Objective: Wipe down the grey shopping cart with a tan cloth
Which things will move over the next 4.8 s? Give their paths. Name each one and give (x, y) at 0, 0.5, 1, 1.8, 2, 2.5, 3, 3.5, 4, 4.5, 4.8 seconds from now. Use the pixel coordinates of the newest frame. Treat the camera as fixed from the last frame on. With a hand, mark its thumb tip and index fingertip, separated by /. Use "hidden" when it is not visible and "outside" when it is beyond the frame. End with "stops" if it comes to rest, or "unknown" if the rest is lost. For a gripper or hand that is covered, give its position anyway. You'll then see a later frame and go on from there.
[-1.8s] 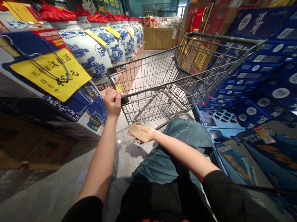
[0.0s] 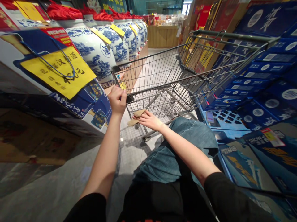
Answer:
tan cloth: (137, 117) (135, 124) (135, 120) (137, 125) (140, 123) (143, 119) (142, 117) (147, 114) (145, 117) (149, 113) (146, 113)
left hand: (125, 90)/(123, 100) (125, 91)/(124, 100) (125, 91)/(124, 100) (124, 90)/(123, 100) (124, 90)/(123, 100) (124, 90)/(123, 100) (124, 90)/(124, 100) (125, 90)/(125, 99) (131, 100)/(136, 97) (143, 116)/(145, 109) (145, 120)/(146, 115)
right hand: (141, 123)/(134, 123) (138, 127)/(135, 127) (137, 125)/(136, 124) (138, 129)/(138, 129) (141, 129)/(143, 130) (145, 121)/(144, 122) (144, 118)/(143, 119) (148, 116)/(146, 117) (148, 118)/(145, 119) (150, 115)/(148, 115) (149, 115)/(145, 116)

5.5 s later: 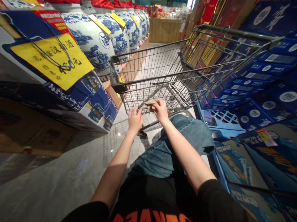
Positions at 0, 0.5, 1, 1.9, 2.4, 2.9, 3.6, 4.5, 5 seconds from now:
tan cloth: (151, 104) (147, 110) (149, 106) (154, 105) (158, 103) (159, 103) (154, 107) (155, 107) (158, 102)
right hand: (151, 109)/(148, 108) (150, 110)/(147, 111) (152, 108)/(148, 109) (157, 107)/(153, 107) (160, 106)/(155, 104) (160, 106)/(156, 105) (157, 108)/(152, 107) (159, 107)/(156, 106) (161, 104)/(157, 102)

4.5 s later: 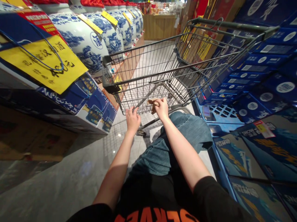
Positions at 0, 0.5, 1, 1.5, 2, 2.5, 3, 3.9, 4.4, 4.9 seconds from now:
tan cloth: (153, 105) (156, 100) (155, 98) (147, 104) (142, 110) (144, 104) (144, 103) (144, 106) (144, 105) (141, 96)
left hand: (137, 114)/(138, 108) (137, 115)/(138, 108) (138, 115)/(138, 108) (138, 115)/(138, 108) (138, 115)/(138, 108) (138, 115)/(138, 109) (138, 116)/(139, 109) (139, 115)/(136, 107) (137, 112)/(143, 104) (139, 104)/(143, 100)
right hand: (157, 104)/(154, 104) (158, 102)/(155, 100) (157, 103)/(153, 101) (150, 108)/(146, 107) (147, 111)/(142, 110) (145, 108)/(142, 106) (145, 108)/(141, 106) (145, 112)/(143, 107) (148, 103)/(146, 98) (152, 105)/(148, 94)

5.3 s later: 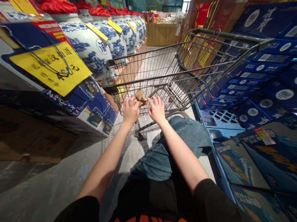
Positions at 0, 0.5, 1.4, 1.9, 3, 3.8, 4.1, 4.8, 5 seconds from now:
tan cloth: (140, 97) (139, 95) (138, 102) (137, 105) (137, 111) (142, 110) (144, 107) (144, 109) (142, 109)
left hand: (138, 106)/(141, 103) (134, 101)/(139, 97) (132, 104)/(137, 101) (134, 111)/(139, 110) (134, 115)/(139, 112) (139, 113)/(144, 110) (139, 108)/(144, 103) (140, 112)/(144, 110) (137, 113)/(142, 109)

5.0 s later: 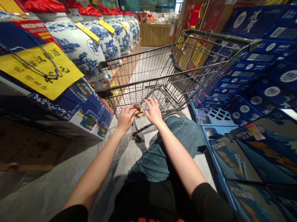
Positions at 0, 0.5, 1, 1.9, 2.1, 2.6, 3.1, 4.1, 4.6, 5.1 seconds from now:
tan cloth: (137, 110) (132, 110) (131, 109) (127, 112) (128, 114) (127, 105) (127, 105) (131, 105) stops
left hand: (132, 115)/(137, 110) (126, 114)/(131, 110) (124, 114)/(130, 109) (121, 115)/(127, 112) (123, 118)/(128, 115) (121, 109)/(126, 106) (120, 109)/(124, 106) (123, 109)/(128, 105) (124, 109)/(129, 106) (128, 108)/(132, 105)

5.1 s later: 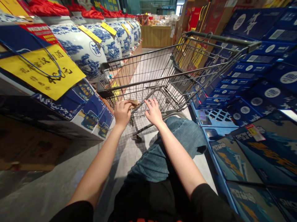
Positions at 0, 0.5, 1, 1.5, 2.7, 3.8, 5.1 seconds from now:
tan cloth: (133, 104) (133, 104) (137, 103) (138, 103) (138, 100) (131, 104) (127, 108)
left hand: (128, 108)/(132, 105) (128, 109)/(132, 105) (133, 107)/(138, 104) (134, 107)/(138, 105) (133, 105)/(137, 103) (126, 108)/(130, 105) (122, 112)/(126, 110)

